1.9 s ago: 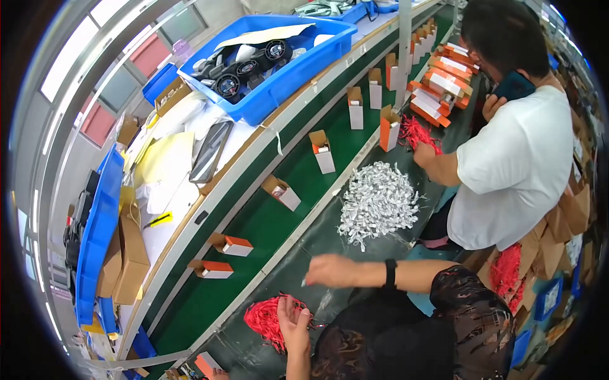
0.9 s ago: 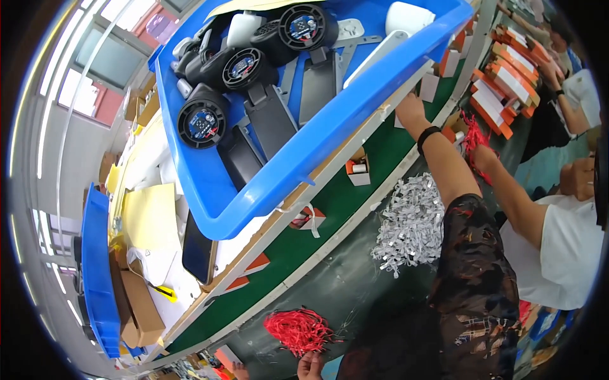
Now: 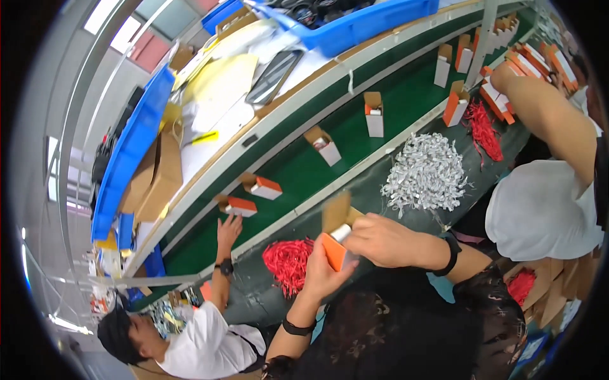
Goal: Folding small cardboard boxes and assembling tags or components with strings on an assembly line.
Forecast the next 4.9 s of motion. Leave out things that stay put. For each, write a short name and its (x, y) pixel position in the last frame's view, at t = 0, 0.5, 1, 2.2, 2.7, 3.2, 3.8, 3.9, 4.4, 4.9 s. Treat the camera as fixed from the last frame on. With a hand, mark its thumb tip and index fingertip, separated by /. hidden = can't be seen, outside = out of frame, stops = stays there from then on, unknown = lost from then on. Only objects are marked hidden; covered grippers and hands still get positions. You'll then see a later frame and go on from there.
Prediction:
orange and white cardboard box: (338, 245) (326, 284) (321, 298) (320, 314) (310, 311) (256, 283) (249, 289) stops
red lanyard: hidden hidden hidden hidden hidden hidden hidden hidden (297, 268) (281, 272)
left hand: (357, 264)/(332, 232) (341, 292)/(317, 256) (334, 302)/(313, 255) (331, 314)/(310, 267) (325, 317)/(303, 277) (273, 294)/(252, 293) (290, 291)/(288, 287) (309, 294)/(309, 289) (321, 317)/(317, 313) (284, 273)/(276, 262)
right hand: (361, 254)/(354, 251) (336, 278)/(327, 266) (335, 284)/(339, 274) (337, 294)/(320, 282) (321, 294)/(303, 277) (374, 261)/(369, 247) (356, 277)/(353, 271) (332, 277)/(329, 272) (294, 271)/(294, 271) (280, 276)/(280, 276)

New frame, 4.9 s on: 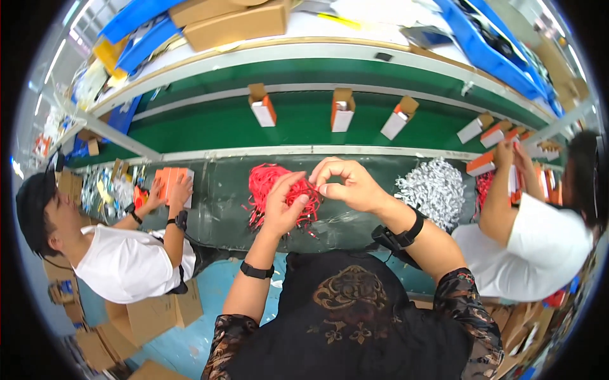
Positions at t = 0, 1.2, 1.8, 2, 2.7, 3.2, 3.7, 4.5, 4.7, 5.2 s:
red lanyard: (312, 188) (385, 197) (366, 211) (332, 219) (352, 217) (352, 212) (356, 214) (361, 214) (358, 230) (355, 228)
small coiled white cable: hidden hidden hidden (396, 207) (385, 204) (358, 212) (355, 223) (352, 232) stops
left hand: (305, 192)/(303, 177) (385, 214)/(393, 197) (346, 219)/(340, 224) (337, 217)/(331, 222) (340, 218)/(336, 221) (354, 214)/(347, 215) (353, 207)/(348, 208) (354, 217)/(351, 210) (357, 216)/(353, 216) (358, 205)/(358, 210)
right hand: (322, 191)/(320, 190) (393, 200)/(396, 196) (395, 205)/(397, 206) (393, 206)/(398, 211) (382, 208)/(385, 205) (359, 217)/(355, 208) (363, 221)/(361, 214) (373, 217)/(371, 213) (369, 237)/(369, 235) (364, 234)/(363, 230)

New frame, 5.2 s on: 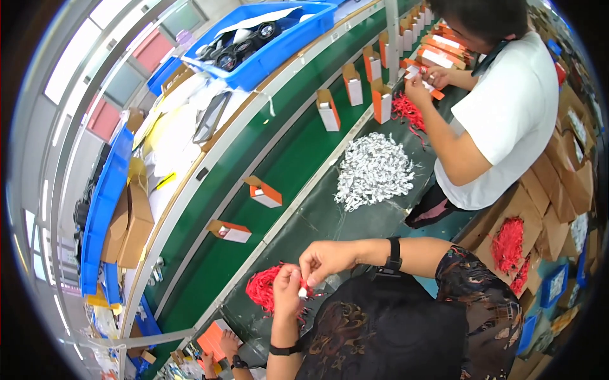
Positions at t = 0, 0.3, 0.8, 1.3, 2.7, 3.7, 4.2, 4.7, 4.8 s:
orange and white cardboard box: (382, 103) (382, 103) (382, 103) (382, 103) (382, 103) (382, 103) (382, 103) (391, 114) (393, 119)
red lanyard: (305, 284) (300, 249) (300, 263) (300, 254) (346, 226) (344, 172) hidden hidden hidden
small coiled white cable: (303, 292) (292, 245) (296, 270) (295, 259) (341, 226) (341, 166) hidden hidden hidden
left hand: (295, 267)/(300, 269) (299, 259)/(305, 259) (299, 263)/(294, 257) (298, 261)/(302, 255) (318, 309)/(311, 305) (312, 318)/(306, 315) (308, 318)/(306, 314) (321, 313)/(312, 316) (329, 315)/(320, 318)
right hand: (311, 284)/(309, 282) (304, 246)/(306, 245) (306, 264)/(306, 262) (308, 257)/(306, 253) (345, 226)/(344, 225) (343, 170)/(342, 167) (389, 89)/(392, 88) (398, 106)/(397, 104) (400, 113)/(399, 112)

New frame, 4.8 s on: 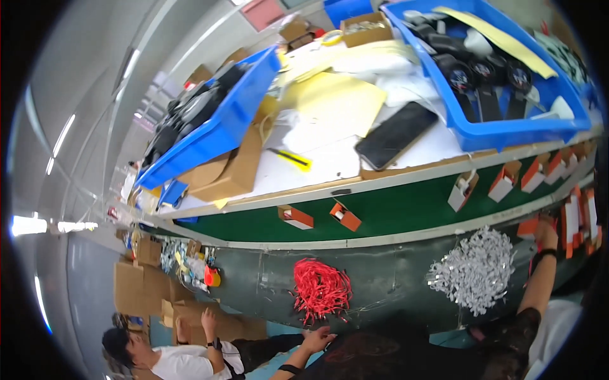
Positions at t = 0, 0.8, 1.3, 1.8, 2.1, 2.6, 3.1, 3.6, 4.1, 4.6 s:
orange and white cardboard box: (529, 228) (416, 271) (373, 306) (351, 326) (348, 324) (351, 325) (362, 332) (365, 336) (361, 332) (352, 331)
left hand: (334, 336)/(326, 329) (348, 313)/(341, 287) (360, 334)/(361, 307) (346, 342)/(334, 297) (341, 319)/(339, 298) (351, 317)/(357, 297) (373, 336)/(372, 296) (373, 343)/(374, 304) (364, 334)/(357, 306) (351, 317)/(349, 309)
right hand: (537, 229)/(537, 226) (426, 284)/(430, 278) (387, 329)/(394, 324) (353, 332)/(351, 312) (343, 319)/(349, 305) (353, 317)/(358, 308) (373, 331)/(367, 318) (376, 335)/(373, 320) (367, 331)/(368, 317) (354, 324)/(357, 318)

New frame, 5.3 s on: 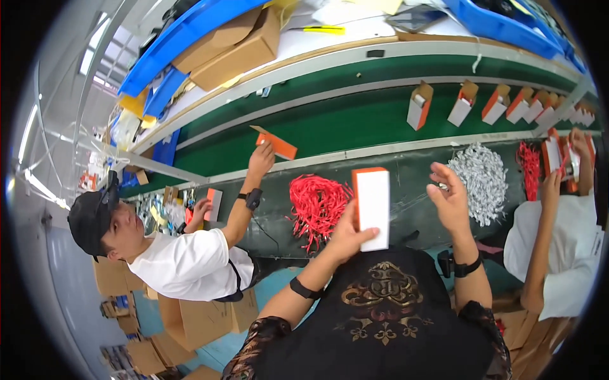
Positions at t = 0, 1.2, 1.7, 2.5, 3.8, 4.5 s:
orange and white cardboard box: (372, 209) (268, 222) (268, 222) (268, 222) hidden hidden
red lanyard: hidden hidden hidden (303, 190) (398, 209) (335, 231)
left hand: (378, 230)/(365, 197) (308, 215)/(306, 209) (316, 219)/(314, 217) (291, 200)/(299, 192) (360, 222)/(363, 227) (339, 226)/(337, 231)
right hand: (430, 188)/(433, 169) (442, 269)/(445, 262) (441, 276)/(444, 269) (401, 225)/(399, 213) (433, 185)/(432, 183) (443, 202)/(444, 200)

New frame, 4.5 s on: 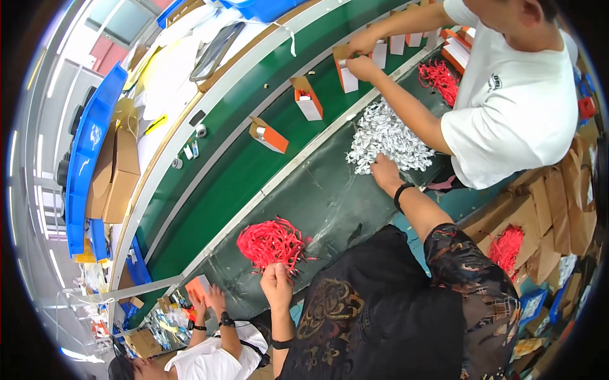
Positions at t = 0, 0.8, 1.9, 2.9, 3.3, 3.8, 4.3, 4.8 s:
red lanyard: (282, 269) (303, 236) (319, 230) (305, 216) (301, 227) (298, 240) (292, 216) (338, 160)
small coiled white cable: hidden (311, 234) (318, 223) (296, 219) (319, 261) (296, 252) (289, 227) (330, 169)
left hand: (281, 263)/(285, 267) (298, 233)/(302, 241) (322, 236)/(314, 235) (306, 227)/(300, 228) (318, 248)/(311, 248) (283, 226)/(296, 232) (290, 220)/(296, 224) (292, 232)/(297, 237)
right hand: (375, 172)/(375, 169) (312, 233)/(305, 233) (316, 219)/(322, 214) (311, 223)/(315, 222) (321, 245)/(325, 240) (300, 247)/(305, 253) (302, 223)/(299, 218) (336, 173)/(336, 176)

